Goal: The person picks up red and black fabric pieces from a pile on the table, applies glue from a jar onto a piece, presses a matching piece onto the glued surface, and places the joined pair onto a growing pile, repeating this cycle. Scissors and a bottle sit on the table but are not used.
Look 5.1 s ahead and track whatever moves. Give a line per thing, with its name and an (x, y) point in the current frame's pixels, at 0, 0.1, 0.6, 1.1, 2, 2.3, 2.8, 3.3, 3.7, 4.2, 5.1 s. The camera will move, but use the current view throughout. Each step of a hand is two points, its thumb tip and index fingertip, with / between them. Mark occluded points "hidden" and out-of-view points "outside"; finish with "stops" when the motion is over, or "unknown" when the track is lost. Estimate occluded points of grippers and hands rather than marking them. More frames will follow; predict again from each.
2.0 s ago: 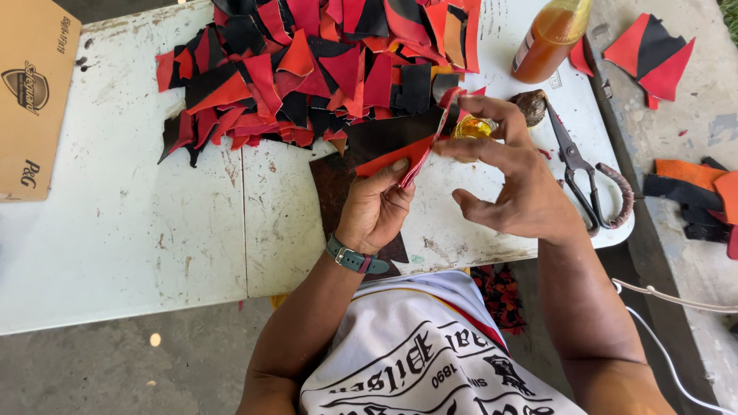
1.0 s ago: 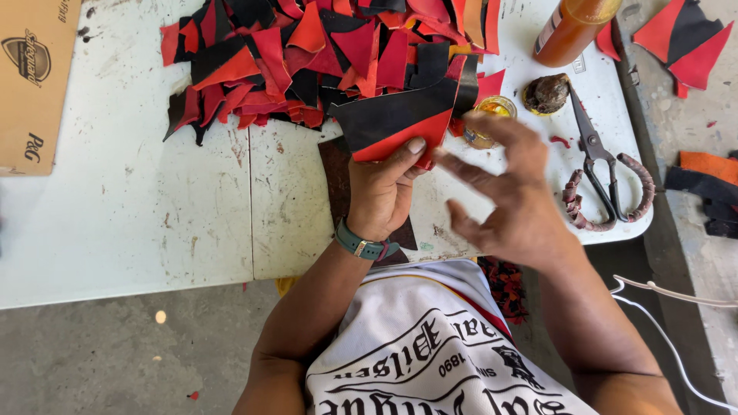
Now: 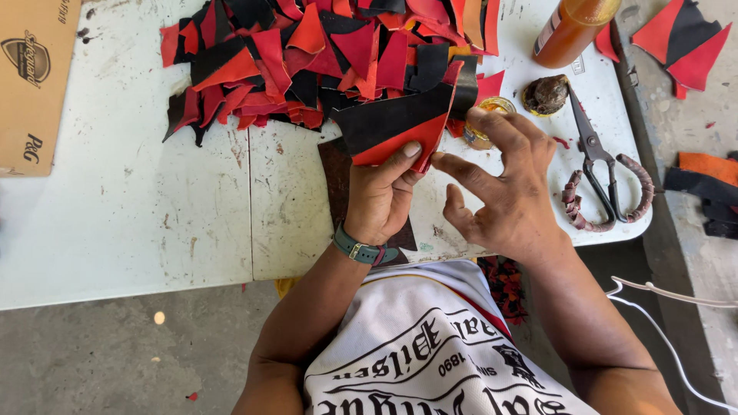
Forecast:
red and black fabric piece: (401, 124) (400, 125) (401, 127) (417, 145) (361, 167) (394, 189) (405, 179) (289, 171) (164, 151) (145, 99) hidden
left hand: (408, 147)/(403, 128) (407, 147)/(402, 127) (409, 150)/(405, 131) (409, 167)/(410, 153) (353, 173)/(346, 163) (382, 204)/(381, 195) (378, 195)/(371, 173) (269, 179)/(269, 169) (150, 141)/(150, 133) (131, 87)/(130, 76) (278, 156)/(260, 152)
right hand: (452, 193)/(434, 165) (447, 205)/(430, 180) (444, 219)/(428, 188) (480, 169)/(478, 123) (530, 158)/(598, 94) (425, 196)/(444, 117) (405, 196)/(461, 106) (492, 156)/(574, 84) (567, 133)/(586, 107) (553, 128)/(565, 118) outside

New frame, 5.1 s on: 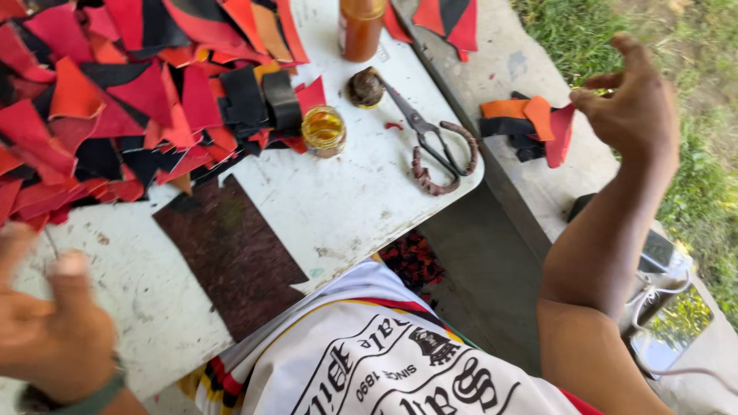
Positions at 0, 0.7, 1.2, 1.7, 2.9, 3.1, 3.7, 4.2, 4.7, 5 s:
orange and black fabric piece: (517, 118) (539, 80) (252, 201) (230, 206) (259, 193) (258, 197) (259, 195) (259, 197) (263, 196) (237, 199)
left hand: (99, 254)/(71, 258) (246, 252)/(227, 235) (266, 221)/(253, 233) (231, 222)/(222, 197) (259, 200)/(261, 186) (253, 201)/(265, 195) (249, 203)/(265, 195) (251, 207)/(264, 197) (252, 202)/(267, 190) (238, 207)/(241, 193)
right hand: (573, 100)/(616, 40) (542, 100)/(614, 27) (315, 184)/(320, 88) (348, 165)/(333, 139) (332, 173)/(326, 116) (341, 223)/(320, 171) (313, 229)/(292, 176) (323, 235)/(295, 177) (318, 252)/(287, 207) (347, 173)/(330, 131)

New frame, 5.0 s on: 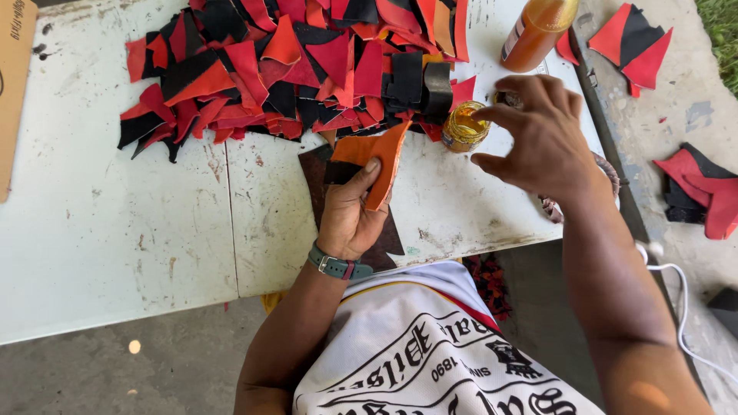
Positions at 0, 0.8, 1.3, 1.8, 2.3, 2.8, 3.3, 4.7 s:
orange and black fabric piece: (368, 160) (385, 150) (395, 150) (389, 146) (353, 158) (381, 144) (388, 144) (404, 125)
left hand: (370, 166)/(377, 155) (383, 155)/(390, 148) (393, 156)/(400, 144) (389, 155)/(387, 133) (350, 168)/(352, 161) (384, 159)/(382, 132) (394, 161)/(396, 136) (410, 151)/(410, 129)
right hand: (475, 168)/(474, 124) (488, 155)/(468, 122) (459, 195)/(442, 143) (449, 201)/(429, 167) (487, 159)/(462, 132) (498, 200)/(478, 152) (455, 202)/(436, 159) (484, 200)/(466, 152)

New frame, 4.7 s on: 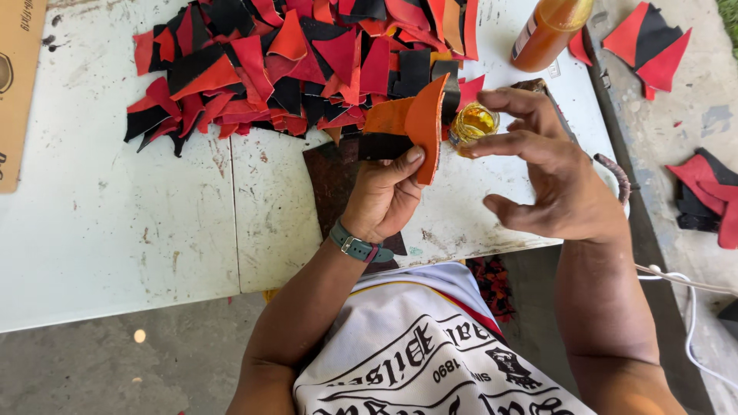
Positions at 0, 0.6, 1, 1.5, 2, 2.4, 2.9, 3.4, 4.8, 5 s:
orange and black fabric piece: (406, 127) (399, 127) (401, 132) (399, 145) (405, 156) (401, 147) (378, 145) (262, 177) hidden hidden
left hand: (412, 153)/(413, 130) (405, 153)/(407, 130) (406, 157)/(406, 136) (399, 161)/(411, 146) (398, 173)/(412, 165) (400, 169)/(409, 149) (394, 159)/(383, 137) (279, 190)/(275, 201) (171, 143)/(168, 146) (185, 152)/(184, 157)
right hand: (486, 206)/(468, 157) (457, 203)/(435, 166) (453, 214)/(432, 181) (446, 197)/(435, 153) (466, 165)/(467, 118) (451, 191)/(441, 144) (448, 231)/(438, 197) (474, 191)/(500, 145) (607, 173)/(651, 123) outside

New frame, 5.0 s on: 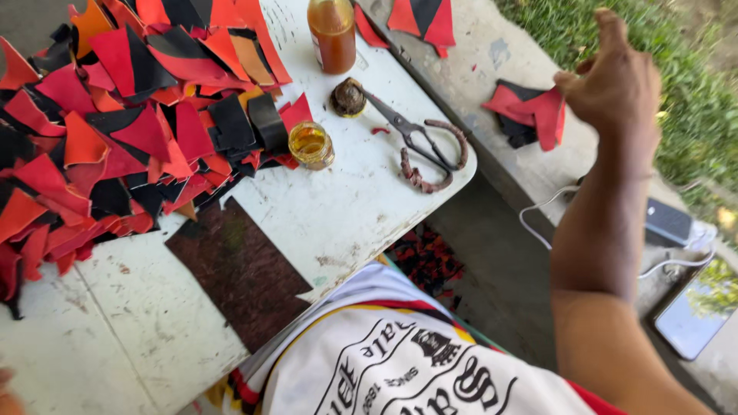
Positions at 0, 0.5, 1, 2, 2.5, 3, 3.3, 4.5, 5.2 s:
crimson and black pointed fabric piece: (530, 110) (526, 104) (390, 137) (254, 245) (206, 214) (242, 215) (246, 218) (229, 218) (221, 216)
left hand: (25, 304)/(28, 309) (113, 281)/(123, 282) (299, 261)/(296, 221) (248, 247)/(240, 238) (208, 229)/(198, 209) (240, 224)/(235, 202) (246, 228)/(242, 206) (232, 229)/(205, 201) (224, 233)/(207, 214)
right hand: (549, 83)/(589, 14) (543, 101)/(591, 26) (426, 130)/(442, 44) (343, 175)/(314, 147) (348, 163)/(315, 140) (327, 210)/(289, 188) (299, 193)/(250, 162) (283, 193)/(235, 183) (335, 176)/(305, 144)

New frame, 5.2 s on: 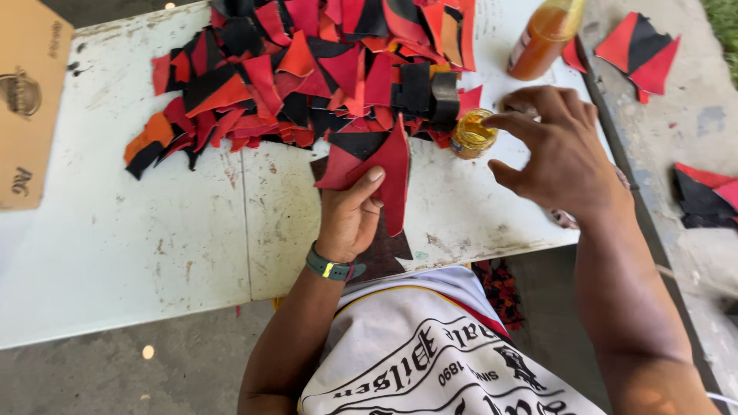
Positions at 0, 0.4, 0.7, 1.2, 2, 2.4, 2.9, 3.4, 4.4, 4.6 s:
crimson and black pointed fabric piece: (371, 160) (375, 161) (387, 155) (395, 156) (392, 156) (390, 153) (383, 150) (396, 146) (384, 147) (387, 158)
left hand: (375, 174)/(369, 153) (380, 178)/(378, 167) (394, 173)/(388, 145) (402, 174)/(395, 142) (400, 171)/(393, 141) (398, 169)/(391, 141) (389, 179)/(382, 151) (406, 170)/(400, 143) (404, 165)/(393, 138) (408, 170)/(402, 154)
right hand: (495, 168)/(485, 127) (504, 167)/(483, 150) (514, 181)/(494, 138) (475, 187)/(451, 146) (460, 196)/(439, 156) (458, 210)/(443, 178) (494, 171)/(476, 141) (489, 208)/(465, 168) (460, 214)/(447, 162) (451, 223)/(441, 150)

